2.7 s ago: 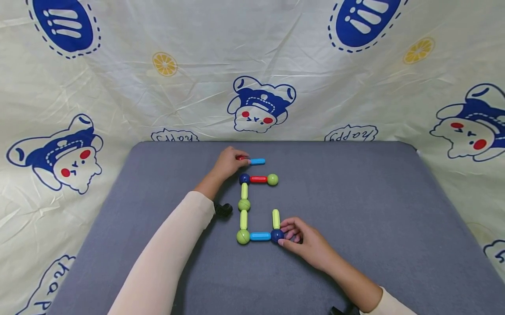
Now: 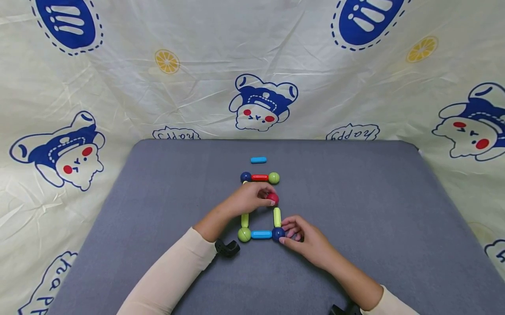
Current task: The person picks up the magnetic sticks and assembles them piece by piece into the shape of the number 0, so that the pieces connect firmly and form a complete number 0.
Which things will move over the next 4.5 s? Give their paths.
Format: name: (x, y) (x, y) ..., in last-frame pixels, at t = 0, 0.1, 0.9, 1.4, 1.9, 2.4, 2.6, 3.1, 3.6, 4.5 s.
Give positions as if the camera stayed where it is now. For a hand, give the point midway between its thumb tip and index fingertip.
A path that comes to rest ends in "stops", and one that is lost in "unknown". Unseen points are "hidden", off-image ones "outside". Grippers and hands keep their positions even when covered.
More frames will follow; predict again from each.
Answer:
left hand: (284, 198) (284, 199) (285, 199) (280, 192) (263, 192) (258, 199) (258, 201) (257, 201) (258, 201) (255, 197)
right hand: (288, 230) (288, 230) (288, 230) (288, 231) (288, 231) (288, 231) (288, 231) (290, 222) (291, 193) (275, 160)

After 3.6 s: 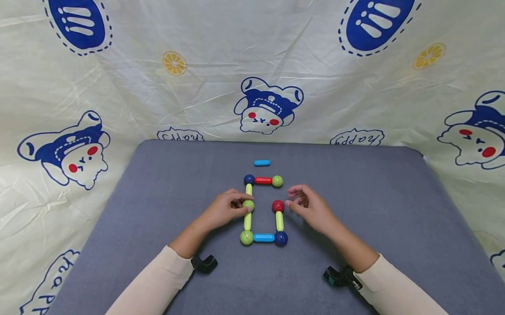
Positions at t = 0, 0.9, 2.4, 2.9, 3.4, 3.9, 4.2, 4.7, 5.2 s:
light blue magnetic stick: (263, 163) (263, 163) (271, 155) (274, 162) (275, 175) (275, 184) stops
right hand: (295, 196) (279, 163) (280, 155) (283, 164) (284, 175) (284, 181) (284, 184) (285, 179) (282, 178)

